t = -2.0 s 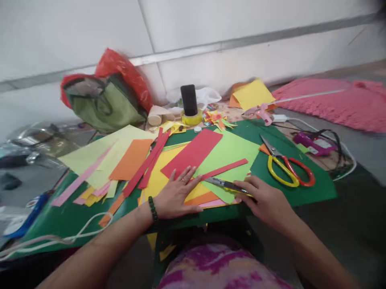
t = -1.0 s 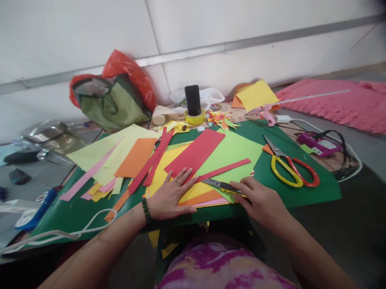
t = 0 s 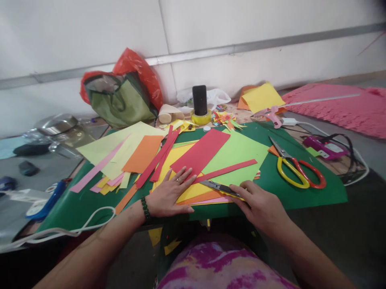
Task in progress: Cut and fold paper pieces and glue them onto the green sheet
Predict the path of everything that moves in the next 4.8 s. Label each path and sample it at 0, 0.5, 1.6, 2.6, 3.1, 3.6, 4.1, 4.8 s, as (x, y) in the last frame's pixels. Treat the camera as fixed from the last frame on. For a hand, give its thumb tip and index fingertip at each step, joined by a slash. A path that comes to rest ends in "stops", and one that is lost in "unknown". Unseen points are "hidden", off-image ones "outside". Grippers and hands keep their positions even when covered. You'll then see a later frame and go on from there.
yellow and black utility knife: (225, 189) (222, 192) (215, 194) (213, 196) (213, 197) (210, 196) (225, 204) (262, 157)
right hand: (233, 195)/(230, 187) (231, 197)/(227, 189) (223, 198)/(220, 191) (222, 200)/(217, 193) (223, 200)/(218, 192) (220, 200)/(216, 193) (238, 206)/(230, 196) (263, 161)/(263, 155)

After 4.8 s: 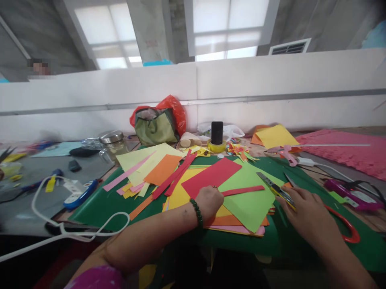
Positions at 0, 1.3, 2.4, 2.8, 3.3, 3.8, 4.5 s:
yellow and black utility knife: (277, 190) (261, 178) stops
narrow red paper strip: (236, 191) (208, 177) (195, 158) (194, 161) (202, 162) (202, 167) (203, 165)
left hand: (225, 207)/(221, 211) (203, 164)/(201, 171) (198, 155)/(203, 161) (200, 155)/(202, 163) (209, 163)/(208, 170) (209, 163)/(208, 174) (211, 164)/(208, 174)
right hand: (277, 194)/(277, 189) (209, 152)/(213, 146) (195, 165)/(199, 177) (198, 162)/(205, 162) (203, 157)/(204, 155) (205, 154)/(205, 158) (204, 155)/(206, 158)

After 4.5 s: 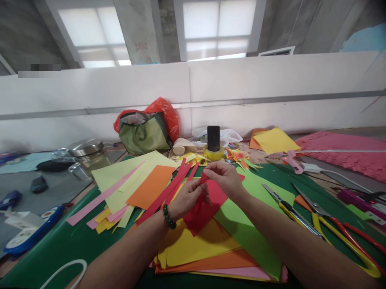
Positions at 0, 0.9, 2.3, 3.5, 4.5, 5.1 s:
narrow red paper strip: (202, 185) (208, 176) (207, 175) (202, 194) (200, 190) (199, 192)
left hand: (212, 183)/(208, 194) (211, 188)/(210, 192) (208, 186)/(200, 192) (207, 181)/(207, 188) (209, 184)/(209, 189) (207, 180)/(207, 185)
right hand: (203, 170)/(205, 172) (217, 156)/(220, 157) (219, 155)/(222, 157) (201, 174)/(204, 178) (205, 167)/(207, 168) (201, 173)/(204, 174)

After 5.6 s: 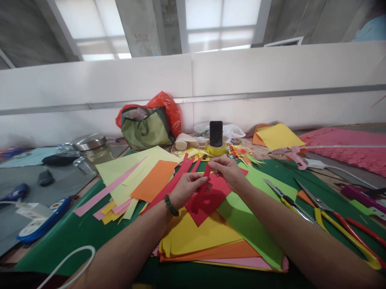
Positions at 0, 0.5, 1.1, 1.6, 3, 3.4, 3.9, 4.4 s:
narrow red paper strip: (203, 183) (205, 179) (206, 177) (217, 160) (214, 155) (220, 155) (231, 160) (225, 177)
left hand: (212, 177)/(211, 182) (214, 177)/(212, 184) (213, 179)/(210, 187) (204, 168)/(199, 166) (207, 174)/(205, 173) (208, 174)/(206, 178) (208, 172)/(207, 175) (210, 173)/(207, 178)
right hand: (208, 162)/(210, 164) (211, 159)/(213, 160) (209, 165)/(212, 157) (214, 157)/(220, 152) (220, 148)/(218, 151) (215, 154)/(212, 151) (207, 168)/(210, 155) (204, 173)/(208, 156)

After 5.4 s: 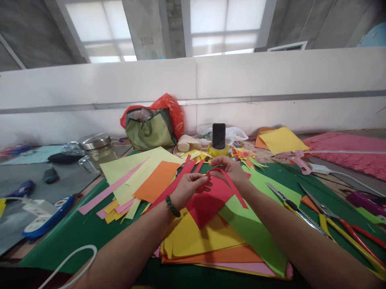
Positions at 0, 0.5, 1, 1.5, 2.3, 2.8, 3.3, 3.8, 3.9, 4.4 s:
narrow red paper strip: (228, 177) (233, 162) (228, 156) (225, 157) (210, 177) (216, 173) (193, 199) (195, 197) (196, 197) (196, 202)
left hand: (213, 176)/(211, 180) (210, 174)/(205, 178) (210, 176)/(207, 183) (210, 183)/(208, 173) (214, 181)/(211, 183) (211, 190)/(212, 187) (206, 168)/(210, 183) (211, 176)/(211, 182) (212, 176)/(212, 182) (215, 180)/(215, 183)
right hand: (207, 175)/(212, 164) (214, 165)/(218, 159) (214, 165)/(219, 158) (211, 170)/(212, 165) (212, 170)/(205, 168) (220, 156)/(214, 153) (217, 173)/(203, 164) (208, 169)/(208, 162) (208, 170)/(210, 162) (206, 173)/(210, 162)

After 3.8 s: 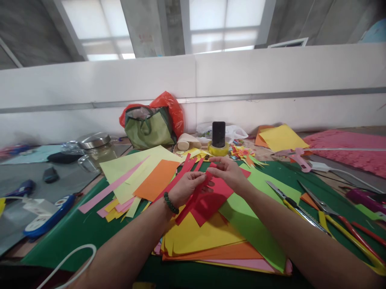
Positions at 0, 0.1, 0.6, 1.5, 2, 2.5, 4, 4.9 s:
narrow red paper strip: (195, 195) (196, 195) (196, 200) (197, 168) (207, 168) (214, 167) (213, 169) (211, 171)
left hand: (211, 174)/(211, 180) (212, 174)/(212, 180) (214, 179)/(215, 182) (201, 165)/(202, 168) (211, 173)/(213, 175) (208, 168)/(211, 170) (211, 174)/(206, 178) (214, 181)/(212, 181)
right hand: (207, 168)/(208, 161) (208, 168)/(210, 160) (205, 171)/(209, 160) (199, 180)/(199, 182) (203, 174)/(210, 173) (211, 167)/(216, 154) (209, 169)/(213, 157) (207, 171)/(211, 161)

